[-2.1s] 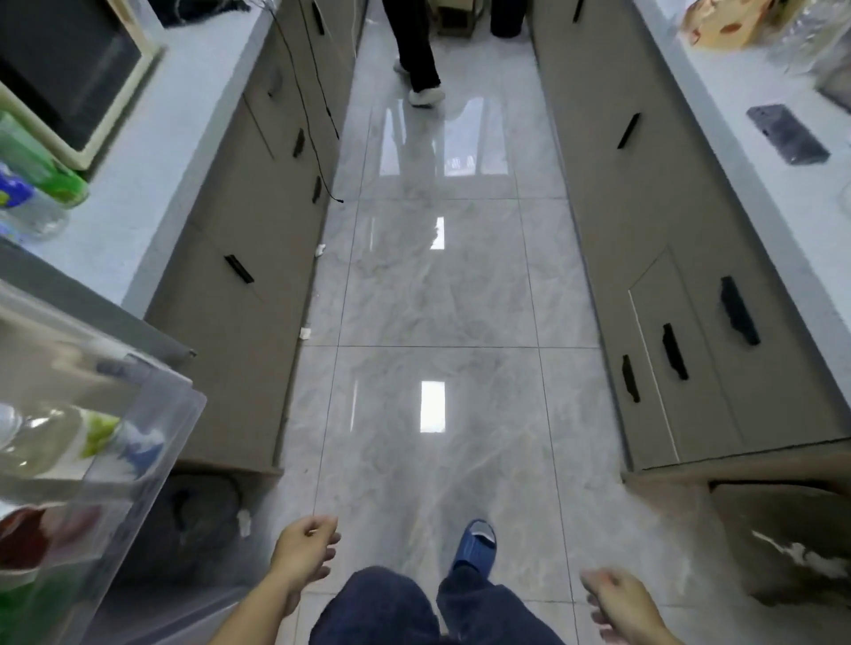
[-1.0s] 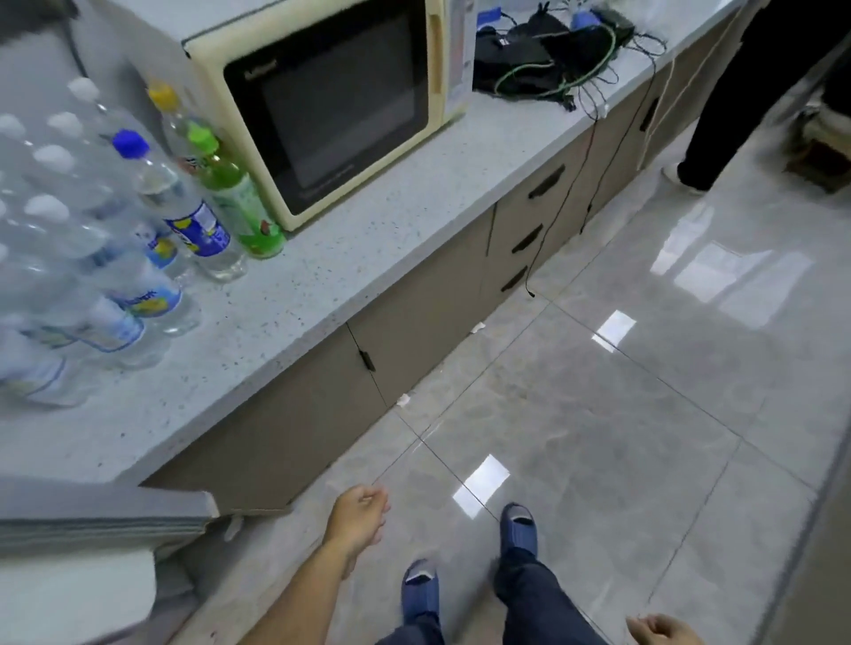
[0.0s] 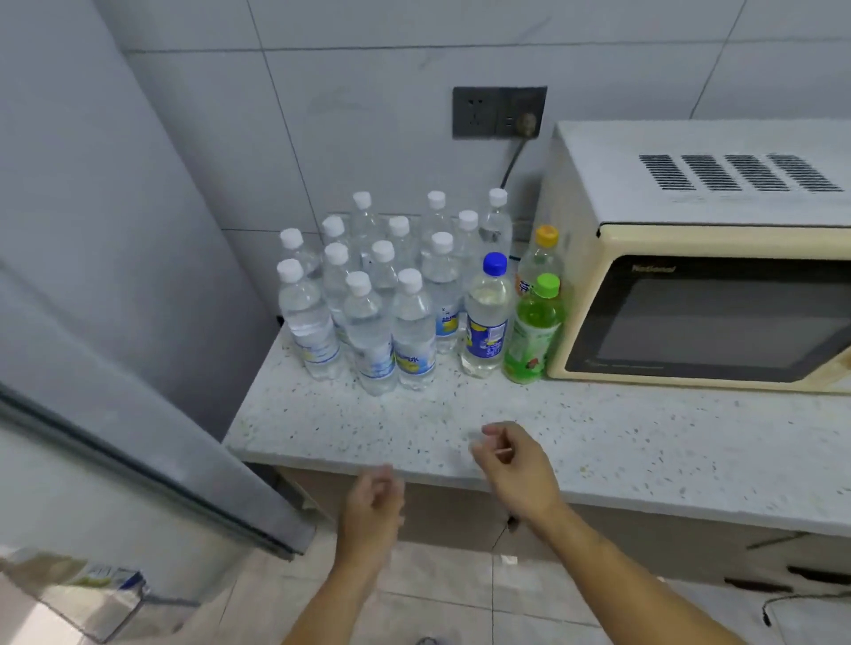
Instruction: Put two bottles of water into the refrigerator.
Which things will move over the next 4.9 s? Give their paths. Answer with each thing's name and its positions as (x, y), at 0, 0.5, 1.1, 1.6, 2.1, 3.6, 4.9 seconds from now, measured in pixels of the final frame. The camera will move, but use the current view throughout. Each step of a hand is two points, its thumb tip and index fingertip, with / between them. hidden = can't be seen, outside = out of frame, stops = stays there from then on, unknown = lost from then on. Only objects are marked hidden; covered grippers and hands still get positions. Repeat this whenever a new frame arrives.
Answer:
clear water bottle with white cap: (370, 338) (366, 332) (378, 460) outside outside outside outside
clear water bottle with white cap: (414, 334) (410, 326) (497, 400) (439, 634) outside outside outside
left hand: (399, 482)/(395, 470) (400, 337)/(360, 317) (399, 453)/(375, 446) outside outside outside outside
right hand: (472, 446)/(480, 438) (386, 340)/(415, 310) (487, 408)/(497, 380) (422, 569)/(402, 631) outside outside outside

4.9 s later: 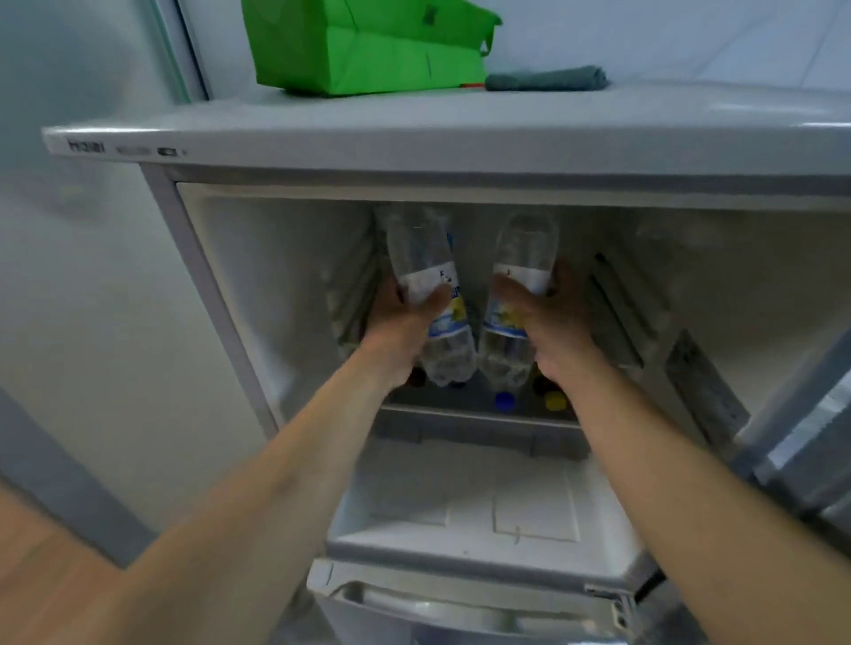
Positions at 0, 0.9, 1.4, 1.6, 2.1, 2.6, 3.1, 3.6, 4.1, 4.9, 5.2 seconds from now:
clear water bottle with white cap: (431, 293) (476, 249) (472, 241) (472, 242) (472, 244) (472, 244) hidden hidden hidden hidden hidden
clear water bottle with white cap: (516, 295) (519, 252) (509, 245) (507, 246) (512, 246) (512, 246) hidden hidden hidden hidden hidden
left hand: (448, 292)/(428, 284) (496, 270)/(468, 241) (489, 261)/(454, 235) (489, 259)/(443, 227) (458, 265)/(455, 256) (600, 473)/(599, 474) outside outside outside outside outside
right hand: (490, 278)/(520, 262) (491, 261)/(531, 245) (494, 261)/(526, 247) (503, 272)/(524, 253) (514, 289)/(523, 277) (638, 555)/(619, 546) outside unknown

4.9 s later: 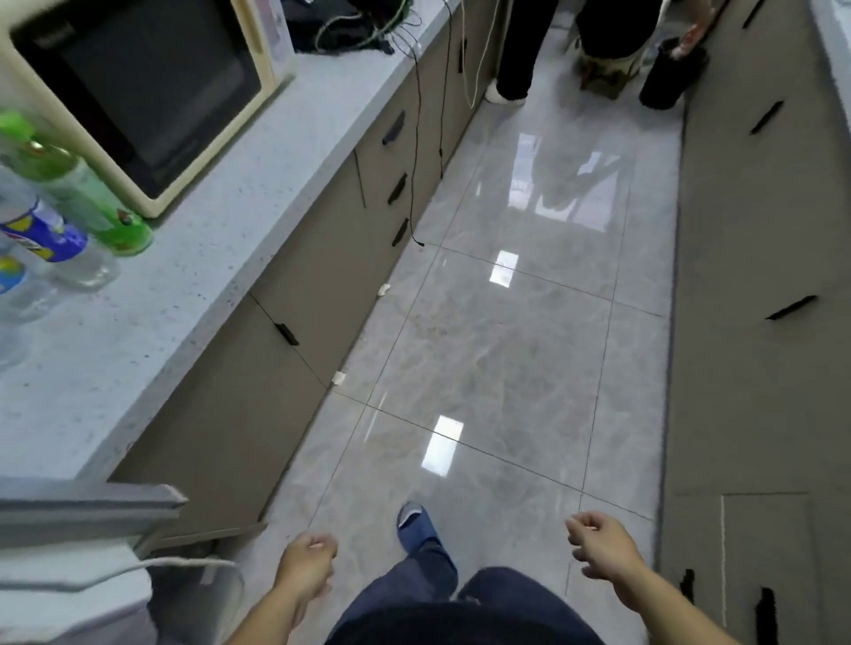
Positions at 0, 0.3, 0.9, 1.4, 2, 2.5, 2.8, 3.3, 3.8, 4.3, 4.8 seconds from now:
clear water bottle with white cap: hidden outside outside outside outside outside (5, 360) (9, 379) (69, 388) (244, 437) (385, 555)
clear water bottle with white cap: (13, 277) (13, 277) (13, 277) (13, 277) outside (11, 283) (84, 292) (102, 295) (159, 293) (274, 324) (331, 453)
left hand: (329, 548)/(334, 552) (347, 451)/(351, 446) (323, 464)/(325, 464) (129, 356)/(117, 352) outside outside outside (40, 315)/outside (62, 336)/(40, 359) (213, 378)/(239, 379) (363, 545)/(360, 500)
right hand: (573, 533)/(572, 539) (563, 449)/(567, 454) (429, 298)/(431, 300) (134, 264)/(128, 264) outside outside outside (91, 294)/(61, 249) (124, 289)/(103, 273) (227, 273)/(244, 311) (283, 434)/(309, 469)

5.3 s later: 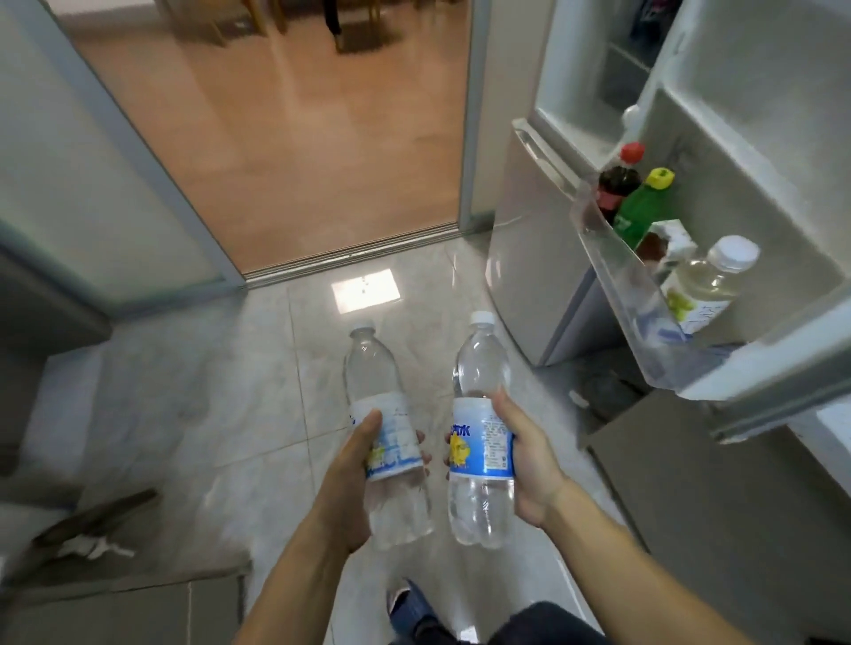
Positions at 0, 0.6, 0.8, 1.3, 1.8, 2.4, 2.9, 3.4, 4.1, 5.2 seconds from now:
clear water bottle with white cap: (386, 436) (359, 229) (379, 174) (432, 89) (518, 13) outside outside outside outside outside
clear water bottle with white cap: (481, 432) (425, 237) (441, 182) (477, 107) (555, 47) outside outside outside outside outside
left hand: (385, 419)/(408, 428) (357, 217)/(378, 239) (377, 163)/(395, 188) (436, 79)/(450, 113) (523, 1)/(537, 46) outside outside outside outside outside
right hand: (488, 398)/(452, 424) (434, 217)/(409, 235) (450, 166)/(427, 183) (490, 90)/(467, 115) (556, 31)/(566, 56) outside outside outside outside outside

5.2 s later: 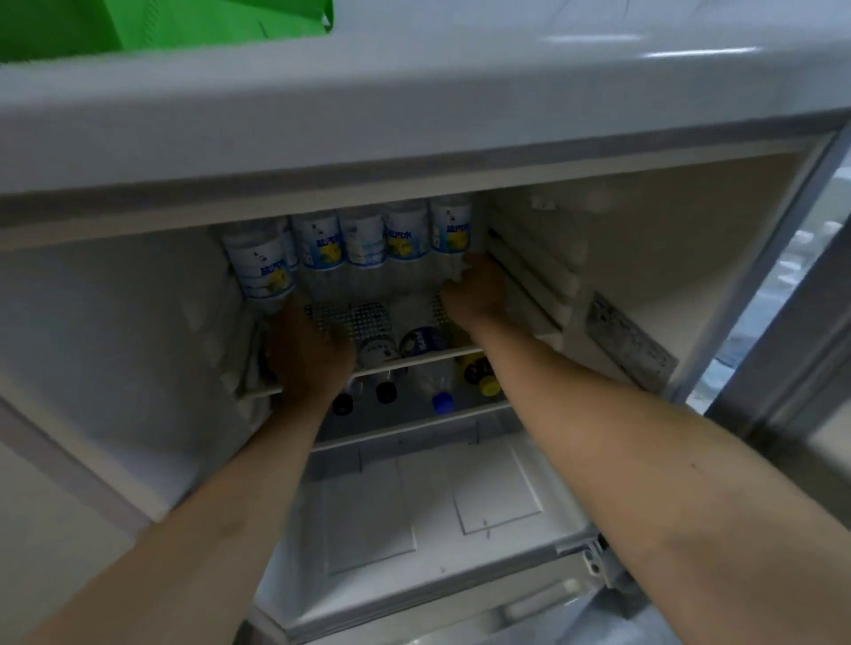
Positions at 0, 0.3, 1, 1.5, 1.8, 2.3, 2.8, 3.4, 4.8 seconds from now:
clear water bottle with white cap: hidden hidden hidden hidden hidden hidden hidden outside (804, 346)
left hand: (332, 322)/(317, 315) (425, 361)/(414, 343) outside outside outside outside outside outside (835, 342)/(798, 354)
right hand: (446, 281)/(460, 260) (495, 339)/(494, 323) outside outside unknown

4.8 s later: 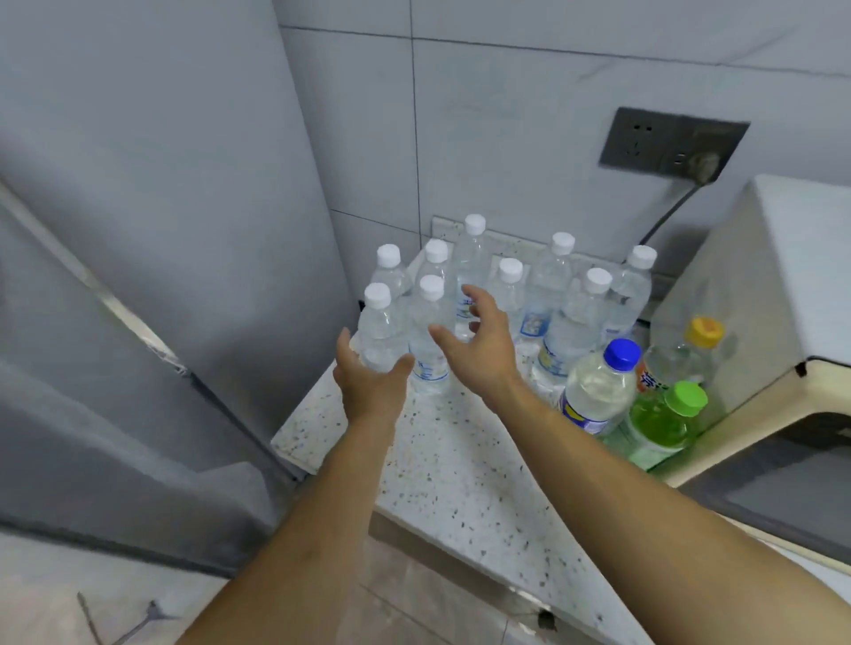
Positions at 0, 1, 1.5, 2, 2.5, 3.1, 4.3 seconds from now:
clear water bottle with white cap: (382, 335) (419, 421) (421, 422) (413, 562) outside outside outside
clear water bottle with white cap: (429, 335) (501, 422) (511, 428) (507, 532) outside outside outside
left hand: (409, 351)/(345, 329) (448, 442)/(408, 400) (452, 461)/(410, 417) (403, 581)/(424, 571) outside outside outside
right hand: (430, 324)/(460, 287) (481, 424)/(505, 378) (467, 458)/(515, 421) (521, 557)/(502, 535) outside outside outside

